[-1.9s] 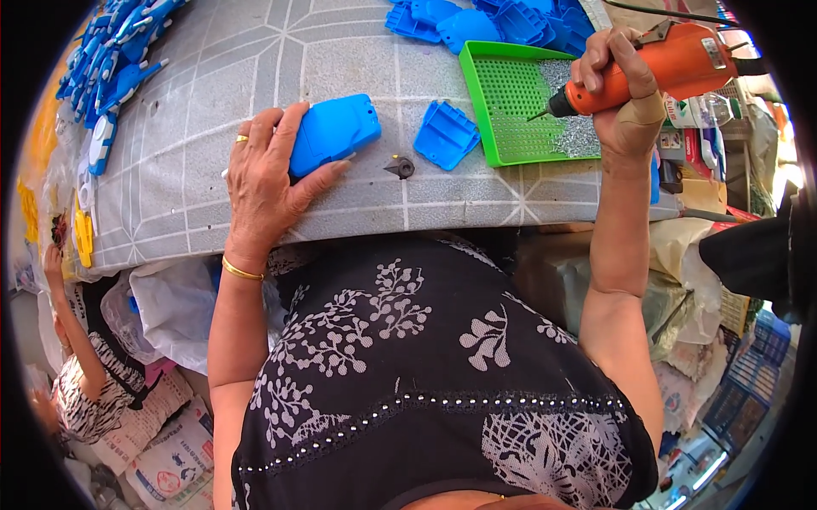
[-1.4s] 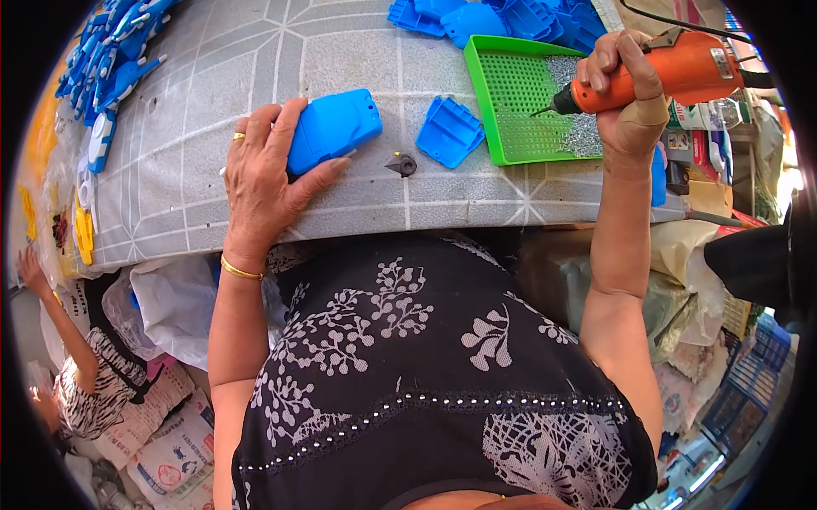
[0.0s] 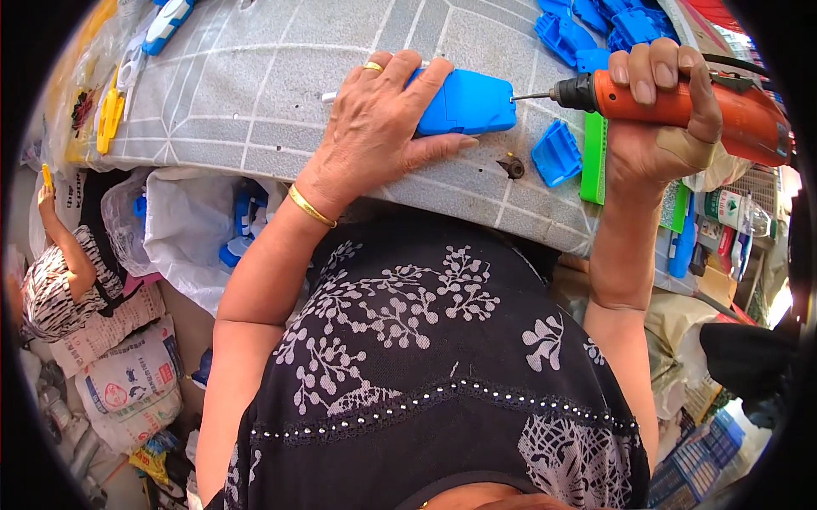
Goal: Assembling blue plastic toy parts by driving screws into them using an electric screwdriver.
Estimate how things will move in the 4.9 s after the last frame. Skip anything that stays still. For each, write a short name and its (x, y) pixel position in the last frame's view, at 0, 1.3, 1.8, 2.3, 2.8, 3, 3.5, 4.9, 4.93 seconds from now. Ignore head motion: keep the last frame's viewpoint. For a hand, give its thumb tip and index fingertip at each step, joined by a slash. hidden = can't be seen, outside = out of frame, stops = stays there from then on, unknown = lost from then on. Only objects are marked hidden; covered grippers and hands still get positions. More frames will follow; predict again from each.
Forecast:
orange electric screwdriver: (677, 105) (657, 96) (654, 79) (716, 81) (789, 190) stops
blue and white plastic toy: (453, 102) (454, 103) (450, 106) (193, 218) (247, 214) hidden hidden hidden hidden
blue and white plastic toy: hidden hidden hidden hidden hidden hidden outside (383, 10) (386, 22)
left hand: (464, 141)/(448, 69) (464, 143)/(452, 69) (460, 143)/(454, 68) (207, 231)/(178, 204) (266, 238)/(250, 214) (277, 200)/(258, 190) (305, 128)/(289, 132) (393, 41)/outside (400, 45)/outside
right hand: (704, 79)/(689, 75) (685, 70)/(671, 68) (632, 44)/(627, 69) (685, 54)/(676, 50) (537, 53)/(540, 29) outside outside (417, 31)/outside (417, 48)/(379, 15)

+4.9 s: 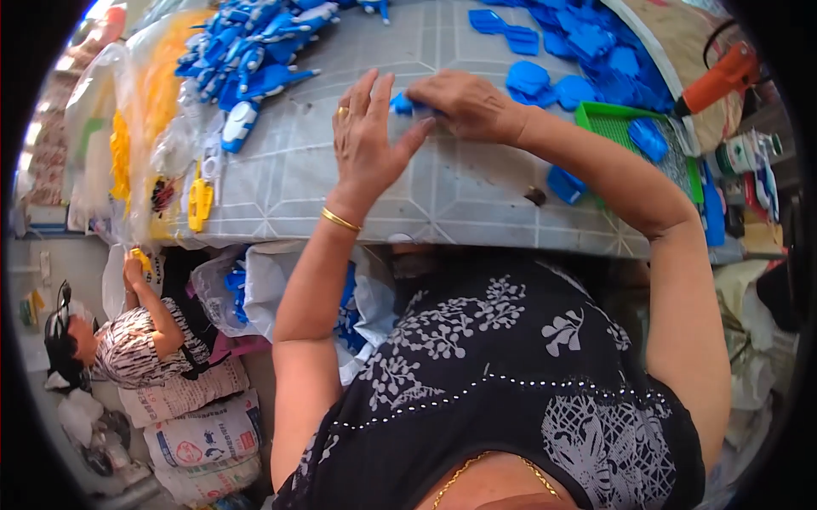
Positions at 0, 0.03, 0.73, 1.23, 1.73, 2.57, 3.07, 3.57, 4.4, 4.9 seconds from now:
orange electric screwdriver: (719, 80) (719, 80) (719, 80) (719, 80) (719, 80) (719, 80) (719, 80) (706, 77) (678, 110) (678, 112)
blue and white plastic toy: (408, 105) (413, 114) (472, 121) (458, 123) (461, 124) (471, 133) (473, 142) stops
blue plastic cover: (566, 184) (566, 184) (541, 130) (497, 122) (509, 106) (486, 127) (490, 136) stops
left hand: (423, 127)/(392, 82) (428, 129)/(396, 81) (499, 144)/(479, 114) (470, 124)/(464, 106) (480, 150)/(445, 106) (492, 160)/(467, 108) (481, 165)/(464, 120) (483, 163)/(465, 120) (483, 160)/(465, 120) (486, 165)/(468, 114)
right hand: (437, 114)/(404, 94) (442, 127)/(407, 110) (547, 118)/(550, 106) (518, 161)/(506, 110) (526, 126)/(516, 86) (518, 140)/(486, 113) (708, 112)/(734, 114) (711, 70)/(701, 52) (651, 99)/(655, 110) (648, 99)/(657, 114)

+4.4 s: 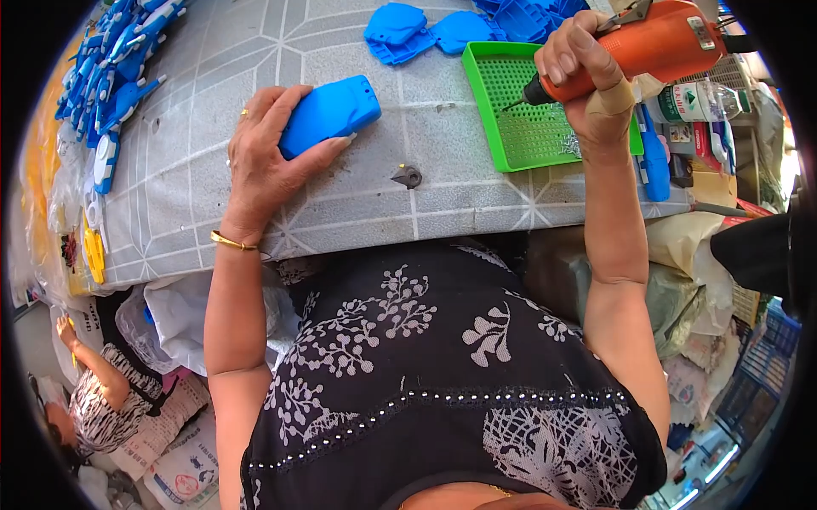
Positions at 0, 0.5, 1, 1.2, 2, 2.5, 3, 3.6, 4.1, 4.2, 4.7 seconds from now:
orange electric screwdriver: (632, 54) (629, 57) outside outside (316, 3) (356, 3) outside outside outside stops
blue and white plastic toy: (323, 117) (327, 119) (325, 121) (329, 119) (330, 119) (331, 118) (331, 118) (189, 258) (245, 278) (238, 279) hidden
blue and white plastic toy: (125, 101) (125, 101) (125, 101) (125, 101) (125, 101) (125, 101) (125, 101) (125, 101) (125, 101) (125, 101) (197, 105)
blue plastic cover: (346, 106) (348, 107) (344, 110) (351, 108) (350, 108) (351, 108) (351, 108) (189, 244) (247, 268) (240, 272) hidden
left hand: (340, 141)/(312, 94) (347, 145)/(314, 87) (347, 144)/(313, 92) (351, 142)/(317, 89) (355, 143)/(318, 91) (355, 143)/(319, 89) (361, 143)/(323, 87) (211, 267)/(168, 253) (258, 283)/(224, 274) (252, 287)/(223, 279) (196, 225)/(174, 207)
right hand: (578, 35)/(583, 51) (572, 35)/(586, 56) outside outside outside outside outside (530, 27)/(538, 23) (179, 82)/(187, 73) (167, 84)/(175, 70) (239, 149)/(227, 120)

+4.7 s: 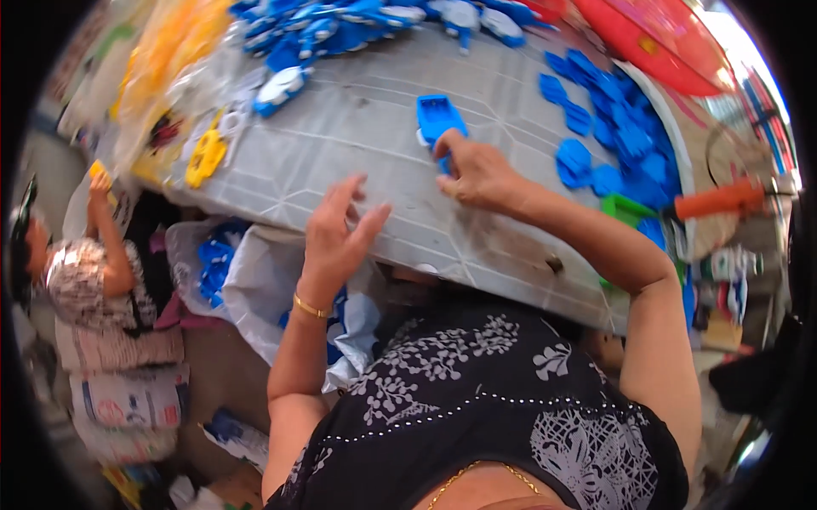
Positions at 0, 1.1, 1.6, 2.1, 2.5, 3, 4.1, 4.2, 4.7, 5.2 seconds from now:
orange electric screwdriver: (719, 200) (719, 200) (719, 200) (719, 200) (719, 200) (719, 200) (719, 200) (719, 200) (732, 217) (703, 230)
blue and white plastic toy: (440, 125) (524, 197) (526, 186) (518, 191) (518, 191) (519, 204) (526, 204) stops
blue plastic cover: (573, 157) (552, 162) (539, 239) (536, 244) (538, 248) (547, 200) (537, 205) stops
left hand: (387, 211)/(368, 182) (557, 155)/(551, 140) (534, 190)/(529, 167) (521, 215)/(515, 170) (520, 213)/(513, 170) (520, 223)/(526, 179) (524, 228)/(526, 184) stops
right hand: (439, 179)/(440, 150) (551, 197)/(566, 149) (550, 222)/(553, 188) (549, 262)/(546, 222) (543, 270)/(543, 230) (555, 221)/(551, 186) (609, 214)/(617, 197) (688, 222)/(705, 221) (720, 209)/(722, 201) (679, 215)/(679, 216)

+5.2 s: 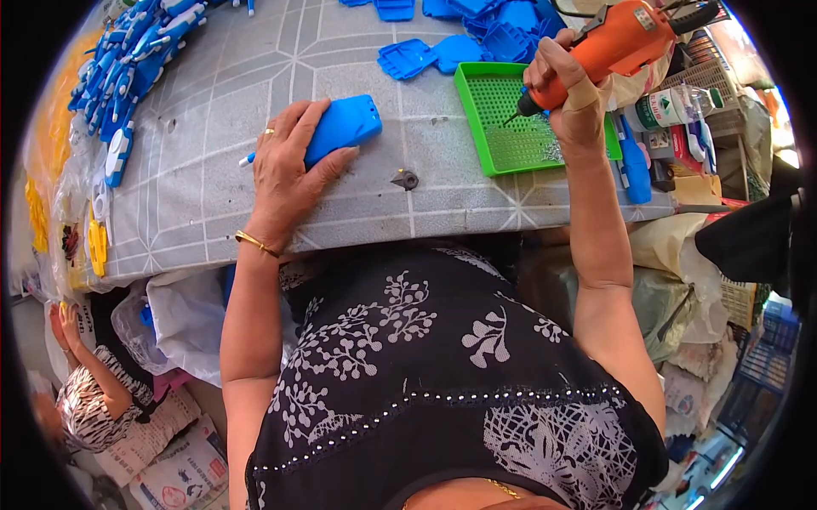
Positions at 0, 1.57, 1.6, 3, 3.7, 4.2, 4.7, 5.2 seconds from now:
orange electric screwdriver: (600, 54) outside outside (469, 9) outside (640, 33) stops
blue and white plastic toy: (333, 129) (338, 128) (339, 128) (340, 130) (337, 129) (191, 293) (235, 285) hidden
blue and white plastic toy: outside outside outside outside outside outside outside (255, 19)
blue plastic cover: (354, 120) (358, 119) (359, 119) (357, 122) (357, 121) (188, 279) (240, 276) hidden
left hand: (351, 153)/(325, 104) (360, 152)/(333, 101) (361, 152)/(334, 101) (363, 150)/(336, 104) (364, 152)/(343, 102) (208, 296)/(174, 290) (250, 293)/(221, 285) (210, 241)/(193, 236)
right hand: (548, 44)/(552, 48) outside outside (415, 8)/(435, 15) (386, 17)/(401, 15) (481, 69)/(505, 70) (247, 15)/(275, 4) outside

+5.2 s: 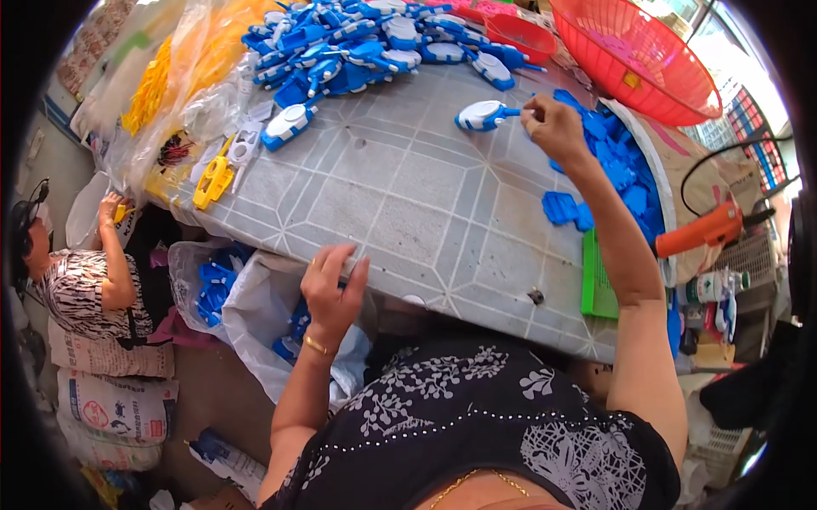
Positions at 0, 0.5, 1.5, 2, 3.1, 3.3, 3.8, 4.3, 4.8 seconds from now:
orange electric screwdriver: (700, 231) (700, 231) (700, 231) (700, 231) (700, 231) (700, 231) (700, 231) (713, 235) (684, 262)
blue and white plastic toy: (483, 116) (535, 246) (512, 248) (505, 242) (505, 243) (517, 238) (520, 244) stops
blue plastic cover: (559, 208) (559, 208) (522, 236) (525, 234) (518, 236) (521, 236) (518, 242) (523, 238) (524, 238)
left hand: (367, 262)/(356, 250) (511, 273)/(522, 235) (501, 238)/(507, 226) (506, 262)/(498, 210) (505, 264)/(506, 212) (505, 261)/(509, 211) (497, 264)/(498, 214) (504, 262)/(499, 211) (505, 264)/(500, 211)
right hand: (523, 115)/(526, 112) (493, 181)/(484, 166) (531, 246)/(519, 225) (523, 255)/(528, 218) (518, 258)/(518, 225) (523, 254)/(519, 221) (694, 252)/(707, 250) (692, 223)/(698, 217) (656, 242)/(654, 251)

